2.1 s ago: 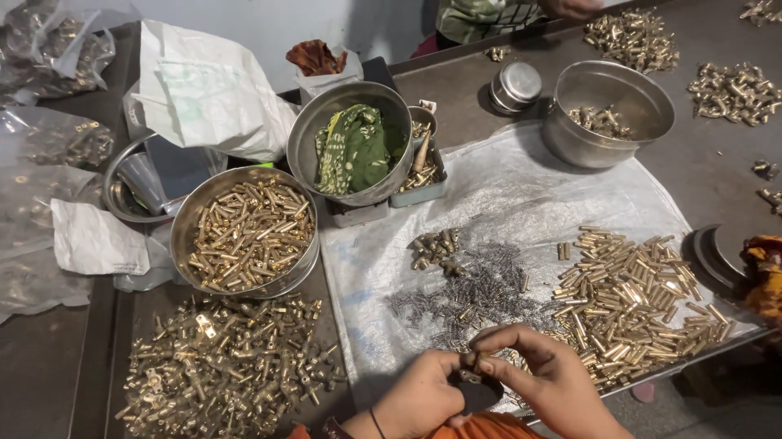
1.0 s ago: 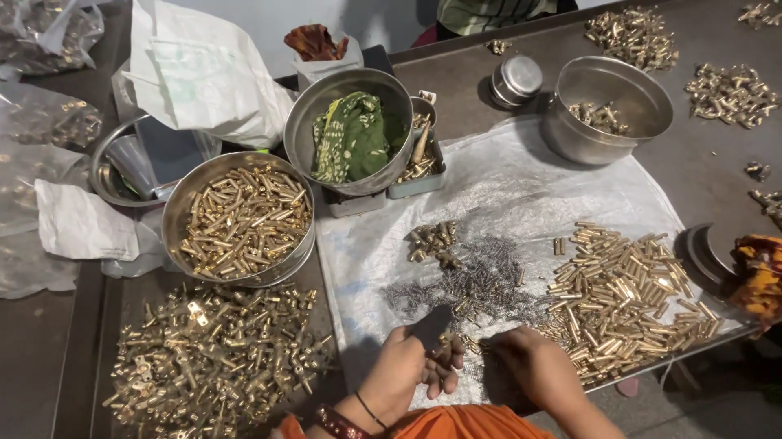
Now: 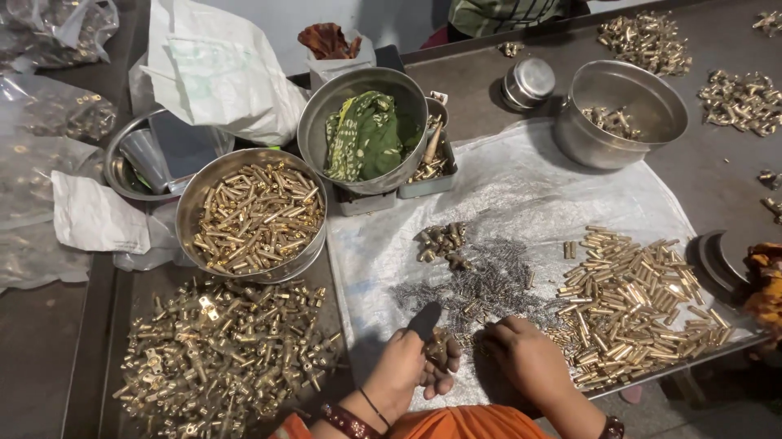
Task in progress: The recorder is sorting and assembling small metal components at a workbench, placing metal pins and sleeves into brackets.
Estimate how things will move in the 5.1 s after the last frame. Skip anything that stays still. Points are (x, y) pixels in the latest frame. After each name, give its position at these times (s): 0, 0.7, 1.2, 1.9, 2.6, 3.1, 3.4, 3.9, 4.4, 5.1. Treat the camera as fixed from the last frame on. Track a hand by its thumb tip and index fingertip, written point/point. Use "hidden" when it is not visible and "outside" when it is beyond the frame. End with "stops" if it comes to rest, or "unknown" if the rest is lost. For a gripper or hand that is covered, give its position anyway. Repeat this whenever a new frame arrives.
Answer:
brass bracket: hidden hidden hidden (456, 260) (446, 366) hidden hidden hidden (505, 346) (493, 346)
left hand: (430, 313)/(451, 354) (427, 314)/(449, 351) (428, 335)/(442, 341) (420, 323)/(428, 348) (408, 333)/(421, 311) (447, 375)/(434, 368) (389, 355)/(400, 351) (426, 389)/(429, 384) (509, 371)/(535, 357) (431, 379)/(444, 384)
right hand: (488, 345)/(485, 332) (493, 326)/(492, 316) (457, 359)/(459, 349) (463, 265)/(465, 256) (530, 332)/(523, 326) (461, 336)/(458, 322) (433, 357)/(438, 332) (477, 336)/(475, 326) (535, 351)/(535, 343) (537, 282)/(542, 274)

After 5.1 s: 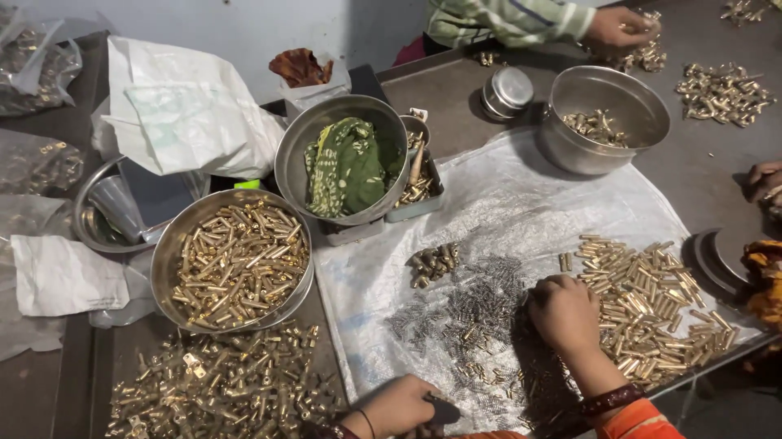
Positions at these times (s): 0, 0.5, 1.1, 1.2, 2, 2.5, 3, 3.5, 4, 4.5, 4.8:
brass bracket: (491, 376) (483, 376) (480, 386) (467, 418) (443, 384) (447, 396) (448, 396) hidden hidden hidden hidden
brass bracket: hidden hidden hidden hidden hidden hidden hidden (419, 277) (471, 387) (467, 385) (464, 382)
left hand: (432, 413)/(446, 416) (478, 404)/(498, 395) (490, 418)/(498, 416) (484, 390)/(495, 406) (443, 352)/(458, 387) (451, 357)/(465, 375) (452, 364)/(451, 381) (423, 292)/(417, 279) (492, 407)/(496, 385) (473, 406)/(480, 390) (468, 402)/(481, 387)
right hand: (531, 300)/(535, 290) (528, 367)/(522, 349) (511, 392)/(499, 362) (496, 405)/(480, 354) (506, 350)/(513, 333) (476, 398)/(473, 377) (472, 411)/(481, 398) (491, 399)/(494, 390) (549, 371)/(545, 357) (501, 363)/(500, 340) (494, 379)/(486, 365)

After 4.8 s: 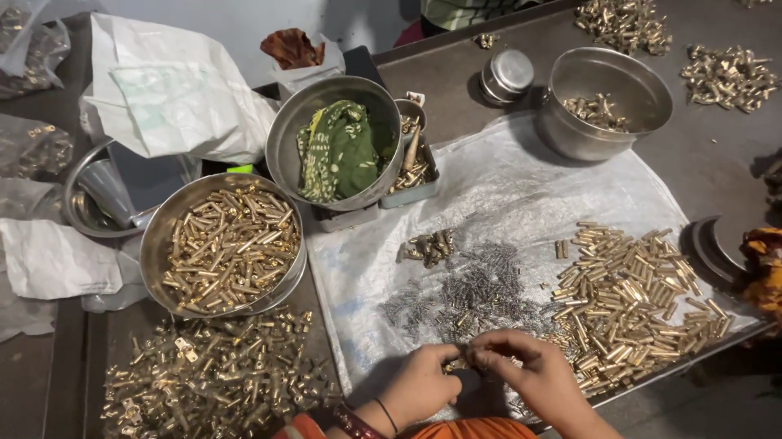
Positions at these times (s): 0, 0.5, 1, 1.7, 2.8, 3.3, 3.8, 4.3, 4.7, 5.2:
brass bracket: (457, 362) (455, 356) (452, 357) (456, 365) hidden (433, 369) (434, 373) (435, 383) (442, 397) (443, 392)
left hand: (460, 381)/(474, 367) (467, 372)/(478, 368) (467, 370)/(475, 363) (452, 386)/(467, 372) (446, 352)/(455, 363) (441, 340)/(453, 365) (434, 339)/(450, 366) (439, 348)/(451, 359) (445, 366)/(457, 378) (429, 379)/(444, 381)
right hand: (486, 359)/(478, 345) (512, 316)/(505, 305) (561, 281)/(564, 267) (482, 356)/(471, 351) (526, 352)/(521, 337) (530, 348)/(535, 338) (501, 352)/(505, 339) (461, 377)/(461, 362) (467, 394)/(468, 378) (486, 386)/(490, 372)

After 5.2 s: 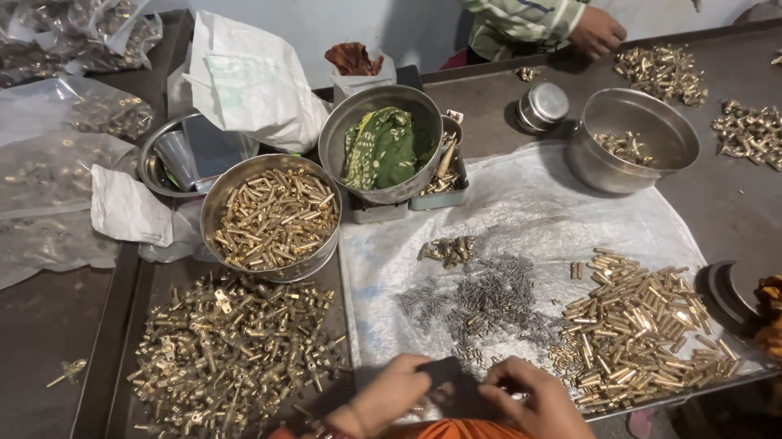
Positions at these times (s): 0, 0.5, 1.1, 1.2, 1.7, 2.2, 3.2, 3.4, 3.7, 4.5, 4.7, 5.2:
assembled brass bracket with pin and sleeve: (70, 371) (70, 371) (87, 372) (89, 364) (157, 258) (324, 331) (338, 350) (342, 332) (330, 339) (353, 367) (352, 370) (365, 373)
left hand: (431, 378)/(445, 383) (219, 365)/(217, 336) (70, 406)/(51, 378) (76, 398)/(57, 375) (138, 308)/(150, 257) (319, 344)/(355, 301) (344, 349)/(366, 326) (348, 345)/(366, 328) (358, 361)/(372, 328) (351, 377)/(374, 349) (355, 383)/(370, 351) (366, 384)/(385, 356)
right hand: (485, 392)/(491, 380) (550, 396)/(558, 381) (555, 380)/(562, 364) (556, 379)/(565, 364) (588, 385)/(597, 374) (454, 365)/(458, 339) (402, 365)/(402, 345) (403, 346)/(402, 325) (385, 368)/(384, 353) (400, 360)/(396, 385) (394, 369)/(395, 396) (400, 383)/(401, 381)

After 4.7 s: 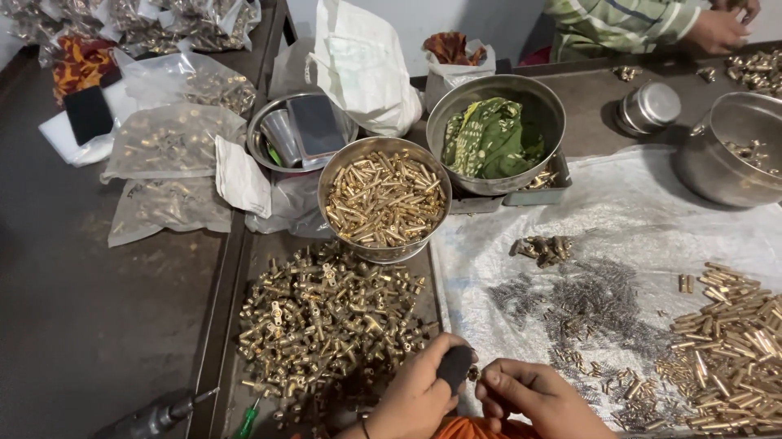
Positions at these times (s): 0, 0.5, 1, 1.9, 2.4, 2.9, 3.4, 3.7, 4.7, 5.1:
brass bracket: hidden hidden hidden (556, 261) (484, 346) (472, 355) (475, 357) (497, 362) (498, 371) (486, 360)
left hand: (449, 383)/(465, 353) (455, 385)/(474, 359) (447, 376)/(472, 355) (428, 319)/(444, 278) (480, 371)/(497, 361) (478, 372)/(483, 356) (483, 375)/(492, 372) (497, 380)/(516, 373) (501, 391)/(512, 381) (493, 375)/(509, 365)
right hand: (490, 375)/(487, 402) (491, 389)/(489, 387) (488, 383)/(484, 371) (551, 272)/(555, 258) (539, 292)/(542, 283) (520, 300)/(526, 293) (526, 309)/(527, 298) (529, 365)/(524, 355) (520, 382)/(517, 370) (702, 300)/(708, 295)

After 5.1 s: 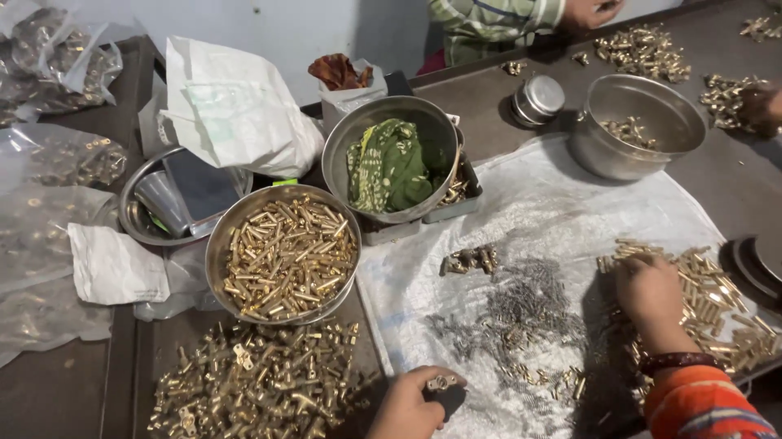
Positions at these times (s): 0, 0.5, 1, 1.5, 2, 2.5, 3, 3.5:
brass bracket: (440, 383) (445, 382) (468, 408) hidden hidden hidden (479, 393) (480, 386)
left hand: (449, 397)/(463, 381) (451, 398)/(462, 382) (458, 434)/(472, 415) (472, 413)/outside (444, 390)/(458, 401) (457, 381)/(470, 403) (478, 355)/(485, 387) (477, 349)/(491, 379)
right hand: (617, 265)/(620, 259) (557, 286)/(555, 269) (491, 386)/(483, 375) (484, 430)/(482, 396) (557, 378)/(550, 364) (537, 369)/(542, 360) (495, 383)/(494, 372) (496, 383)/(493, 369)

